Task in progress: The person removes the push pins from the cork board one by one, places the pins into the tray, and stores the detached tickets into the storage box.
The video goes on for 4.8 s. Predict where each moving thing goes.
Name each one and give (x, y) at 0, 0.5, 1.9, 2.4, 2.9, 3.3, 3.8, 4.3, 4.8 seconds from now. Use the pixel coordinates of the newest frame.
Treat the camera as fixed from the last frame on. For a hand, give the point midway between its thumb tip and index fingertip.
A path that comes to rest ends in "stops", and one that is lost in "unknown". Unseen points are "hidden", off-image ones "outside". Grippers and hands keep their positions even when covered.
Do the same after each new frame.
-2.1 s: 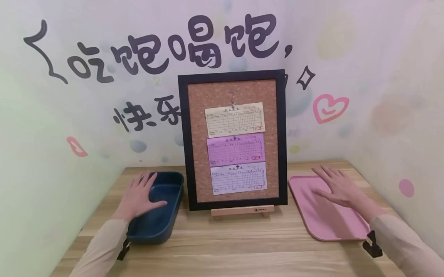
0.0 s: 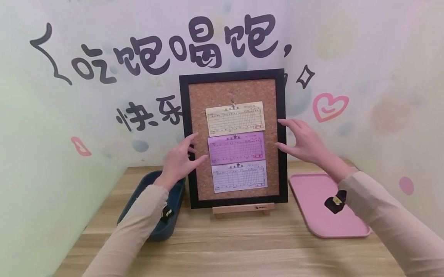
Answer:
left hand: (202, 146) (205, 137) (205, 120) (204, 117) (209, 116) (208, 119) (213, 126) stops
right hand: (277, 134) (264, 124) (242, 109) (237, 107) stops

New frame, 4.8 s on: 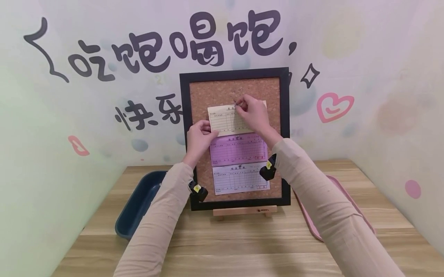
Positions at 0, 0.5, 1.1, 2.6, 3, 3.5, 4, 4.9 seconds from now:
yellow paper ticket: (237, 119) (237, 119) (237, 119) (237, 120) (237, 120) (231, 120) (226, 122) (200, 135)
small metal push pin: (236, 104) (236, 105) (235, 105) (236, 106) (237, 107) (239, 113) (246, 121) (269, 148)
left hand: (215, 128) (215, 128) (215, 128) (213, 127) (212, 127) (207, 128) (202, 131) (175, 145)
right hand: (236, 105) (236, 106) (236, 107) (236, 109) (238, 110) (240, 114) (246, 121) (269, 150)

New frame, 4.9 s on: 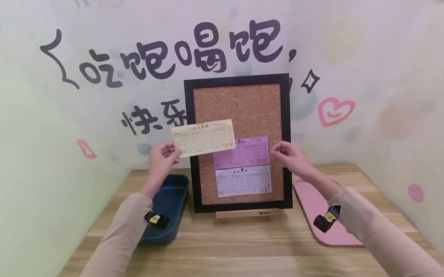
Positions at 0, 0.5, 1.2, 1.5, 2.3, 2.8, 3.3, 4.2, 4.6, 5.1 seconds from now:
yellow paper ticket: (203, 138) (193, 152) (171, 174) (165, 183) (154, 192) (153, 194) (158, 200) (164, 208) stops
small metal push pin: (270, 151) (284, 166) (302, 177) (308, 179) (313, 193) (315, 202) (316, 206) (316, 212) (319, 214) (320, 215)
left hand: (179, 148) (166, 163) (145, 188) (139, 195) (132, 204) (131, 207) (140, 208) (151, 213) stops
right hand: (271, 153) (283, 167) (302, 177) (310, 181) (314, 194) (317, 203) (317, 207) (316, 212) (318, 216) (319, 217)

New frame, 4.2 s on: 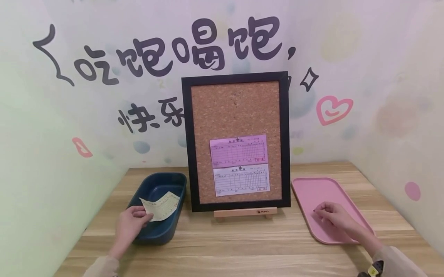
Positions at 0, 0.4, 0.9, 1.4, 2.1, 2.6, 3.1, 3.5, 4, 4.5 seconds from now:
left hand: (148, 212) (148, 214) (146, 214) (143, 215) (149, 208) (153, 203) (164, 193) (174, 183) (182, 175) (195, 172)
right hand: (313, 211) (316, 214) (317, 215) (318, 216) (318, 216) (318, 215) (319, 211) (318, 201) (314, 182) (296, 164)

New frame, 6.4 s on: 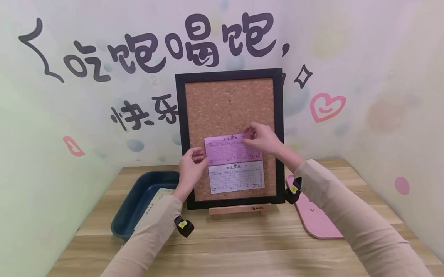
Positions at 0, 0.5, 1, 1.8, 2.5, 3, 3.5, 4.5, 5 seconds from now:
right hand: (242, 138) (236, 137) stops

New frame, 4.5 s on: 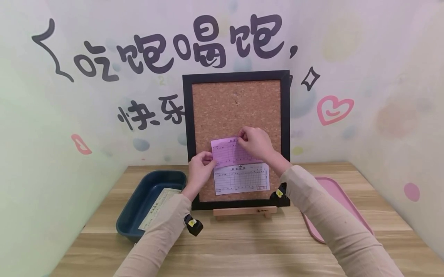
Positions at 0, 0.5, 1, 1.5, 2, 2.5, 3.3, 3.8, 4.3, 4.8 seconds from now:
pink paper ticket: (238, 151) (238, 151) (238, 151) (237, 152) (237, 152) (229, 153) (217, 156) (204, 161) (184, 167) (169, 174)
small metal push pin: (239, 137) (238, 138) (239, 137) (239, 139) (240, 141) (246, 144) (263, 152) (272, 160) (283, 170) (293, 175)
left hand: (215, 158) (215, 159) (215, 158) (215, 159) (214, 160) (207, 162) (192, 166) (179, 172) (160, 179) (145, 187)
right hand: (238, 139) (239, 139) (239, 139) (239, 141) (240, 144) (246, 147) (263, 155) (272, 163) (283, 172) (294, 178)

